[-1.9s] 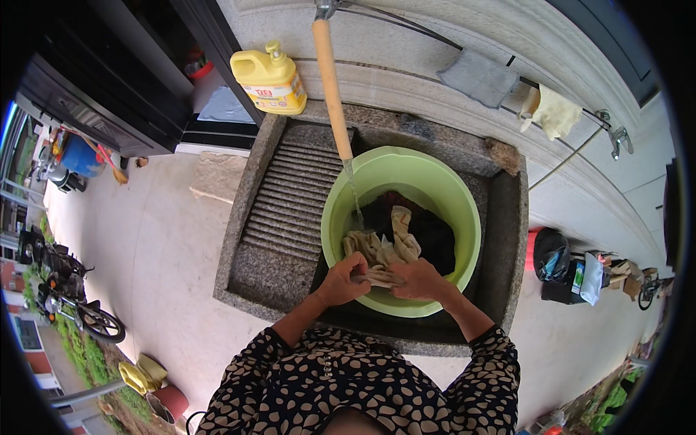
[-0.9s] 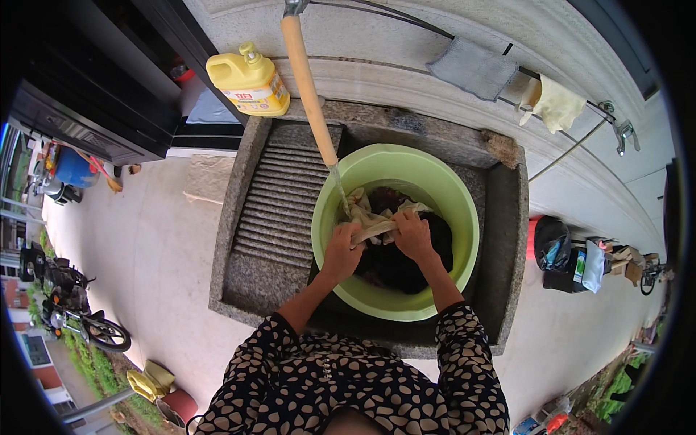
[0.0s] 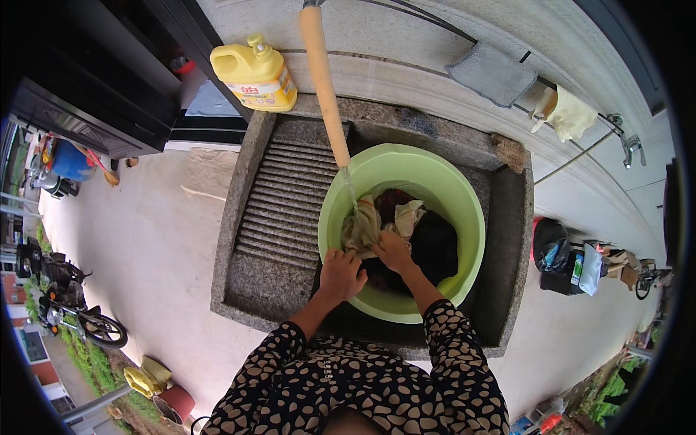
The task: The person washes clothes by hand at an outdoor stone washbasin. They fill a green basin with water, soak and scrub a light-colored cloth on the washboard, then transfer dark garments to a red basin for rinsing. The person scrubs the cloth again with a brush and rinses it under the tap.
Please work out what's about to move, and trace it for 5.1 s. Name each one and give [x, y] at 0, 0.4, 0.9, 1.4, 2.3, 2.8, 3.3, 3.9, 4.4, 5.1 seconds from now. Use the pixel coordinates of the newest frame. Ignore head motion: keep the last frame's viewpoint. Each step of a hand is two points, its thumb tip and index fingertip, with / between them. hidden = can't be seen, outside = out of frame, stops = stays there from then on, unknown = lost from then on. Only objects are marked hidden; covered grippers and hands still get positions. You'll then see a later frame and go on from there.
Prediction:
beige cloth: [368, 228] [382, 246] [376, 223] [381, 225] [392, 238] stops
small pink jar: hidden hidden hidden hidden hidden hidden hidden hidden [285, 301] [255, 282]
left hand: [363, 270]/[355, 265] [362, 272]/[363, 258] [364, 274]/[357, 269] [365, 274]/[356, 268] [284, 298]/[284, 291] [237, 340]/[228, 330] [239, 365]/[235, 359] [250, 366]/[248, 359] [255, 365]/[254, 358] [237, 329]/[235, 325]
right hand: [376, 246]/[382, 241] [394, 249]/[395, 236] [394, 231]/[393, 218] [410, 229]/[401, 215] [399, 275]/[392, 264] [288, 353]/[282, 347] [291, 297]/[292, 283] [297, 283]/[303, 280] [292, 311]/[292, 310] [269, 302]/[264, 302]

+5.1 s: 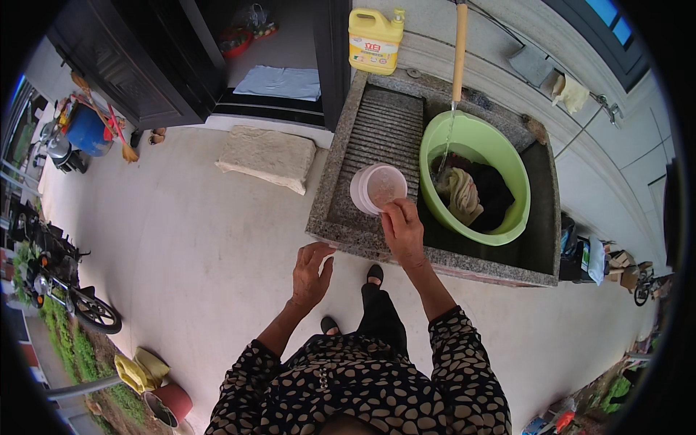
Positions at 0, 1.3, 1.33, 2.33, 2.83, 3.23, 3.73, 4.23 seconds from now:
beige cloth: [462, 195] [457, 194] [451, 198] [453, 183] [463, 203] [433, 190] [370, 199] [375, 201]
small pink jar: [378, 188] [387, 101] stops
left hand: [329, 260]/[332, 251] [379, 185]/[368, 165] [379, 185]/[367, 165] [454, 165]/[459, 163] [467, 176]/[470, 178] [421, 165]/[420, 163] [374, 191]/[367, 175] [382, 195]/[374, 185]
right hand: [384, 214]/[386, 208] [455, 173]/[460, 164] [456, 183]/[461, 175] [485, 178]/[484, 165] [483, 179]/[475, 177] [475, 171]/[472, 160] [373, 174]/[375, 166] [376, 189]/[382, 183]

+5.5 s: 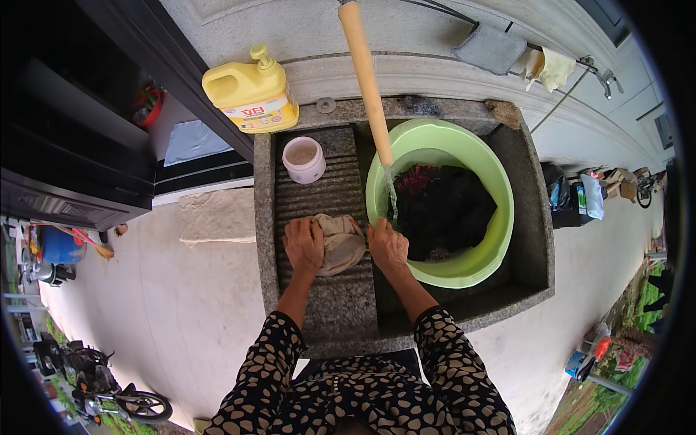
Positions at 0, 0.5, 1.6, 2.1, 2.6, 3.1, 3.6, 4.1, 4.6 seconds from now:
beige cloth: [337, 243] [325, 273] [338, 251] [330, 247] [330, 265] [333, 279] [327, 273] [326, 263] [318, 258]
left hand: [315, 223]/[312, 220] [314, 257]/[313, 261] [323, 232]/[318, 228] [315, 219]/[310, 218] [324, 226]/[317, 222] [336, 258]/[325, 258] [337, 278]/[327, 275] [330, 256]/[322, 248] [307, 227]/[299, 232]
right hand: [370, 228]/[381, 227] [326, 255]/[328, 246] [327, 228]/[331, 218] [326, 216]/[330, 211] [326, 228]/[329, 226] [330, 255]/[336, 251] [337, 272]/[340, 269] [325, 255]/[333, 247] [301, 215]/[311, 211]

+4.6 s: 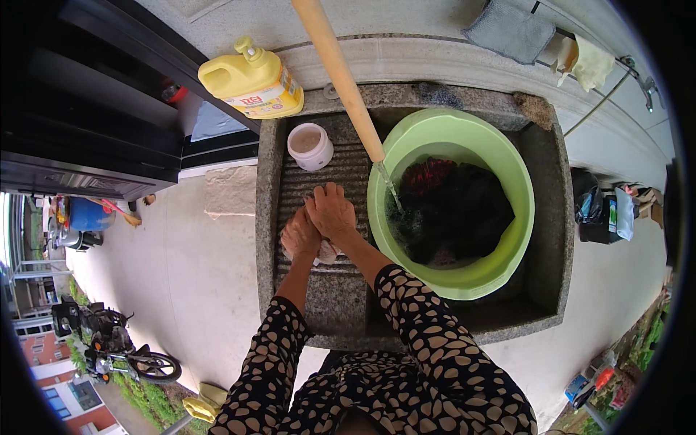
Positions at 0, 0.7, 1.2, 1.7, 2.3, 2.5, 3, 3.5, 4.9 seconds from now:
beige cloth: [322, 246] [327, 256] [319, 235] [306, 252] [297, 259] stops
light pink basin: hidden hidden hidden hidden [517, 233] [517, 233] [506, 228] [508, 229] [511, 297]
dark red basin: hidden hidden hidden hidden [481, 228] [481, 228] [481, 228] [481, 228] [501, 228]
left hand: [313, 214]/[306, 218] [317, 280]/[301, 257] [298, 258]/[295, 238] [363, 261]/[347, 245] [510, 306]/[506, 295] [506, 306]/[499, 298] [509, 315]/[505, 309] stops
right hand: [306, 202]/[317, 199] [334, 238]/[334, 220] [391, 271]/[390, 266] [578, 324]/[576, 319] [516, 289]/[514, 287] [503, 277]/[501, 276] [485, 246]/[482, 242] [511, 241]/[512, 237] [488, 246]/[492, 247]

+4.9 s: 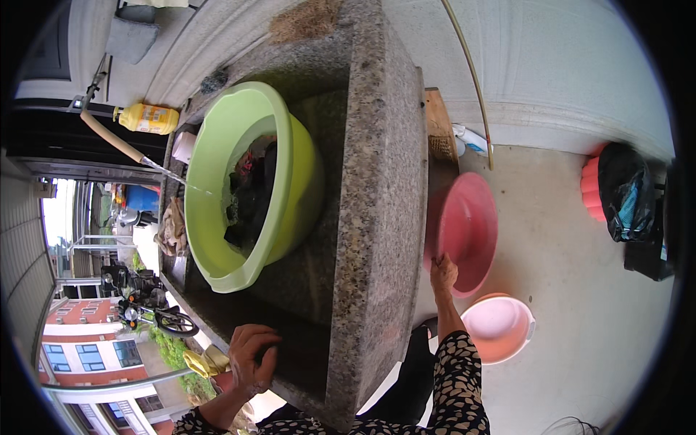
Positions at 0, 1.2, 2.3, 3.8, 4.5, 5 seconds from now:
green plastic basin: [250, 187] [237, 188] [114, 210] [229, 235] [209, 253] [217, 253]
dark red basin: [463, 234] outside [177, 222] [171, 225] [173, 213] [175, 215]
left hand: [274, 351]/[275, 342] [232, 250]/[242, 249] [155, 280]/[165, 267] [156, 282]/[164, 269] [164, 268]/[167, 257] [160, 269]/[161, 255]
right hand: [432, 258]/[439, 260] outside [146, 299]/[124, 268] [313, 315]/[323, 293] [278, 345]/[285, 323] [281, 347]/[289, 325]

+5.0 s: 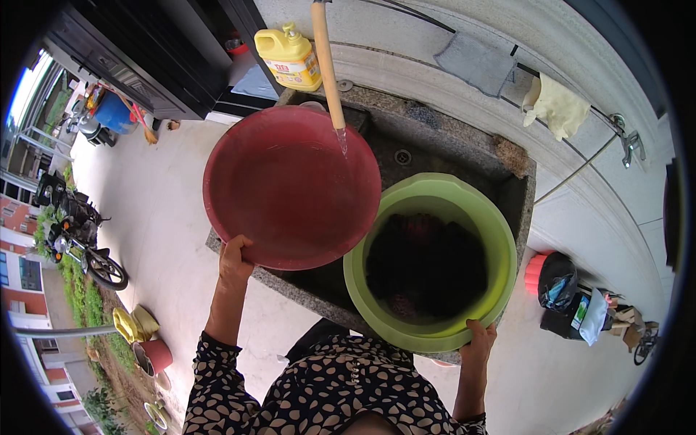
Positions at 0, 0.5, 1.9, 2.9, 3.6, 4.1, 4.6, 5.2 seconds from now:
green plastic basin: [430, 262] [437, 267] [434, 263] [433, 270] [433, 270] [433, 270] [430, 243] [495, 230]
bundle of dark garments: [425, 268] [425, 268] [425, 268] [435, 259] [358, 120] [286, 194] [309, 198] [309, 198]
left hand: [247, 241]/[244, 222] [243, 246]/[242, 227] [247, 248]/[242, 224] [251, 250]/[248, 225] [263, 248]/[249, 219] [260, 247]/[254, 223] [253, 249]/[255, 240] [257, 252]/[258, 237]
right hand: [471, 321]/[474, 309] [477, 325]/[483, 311] [478, 313]/[514, 286] [467, 265]/[460, 249] [399, 32]/outside [261, 192]/[261, 157] [475, 230]/[495, 212] [567, 237]/[572, 215]

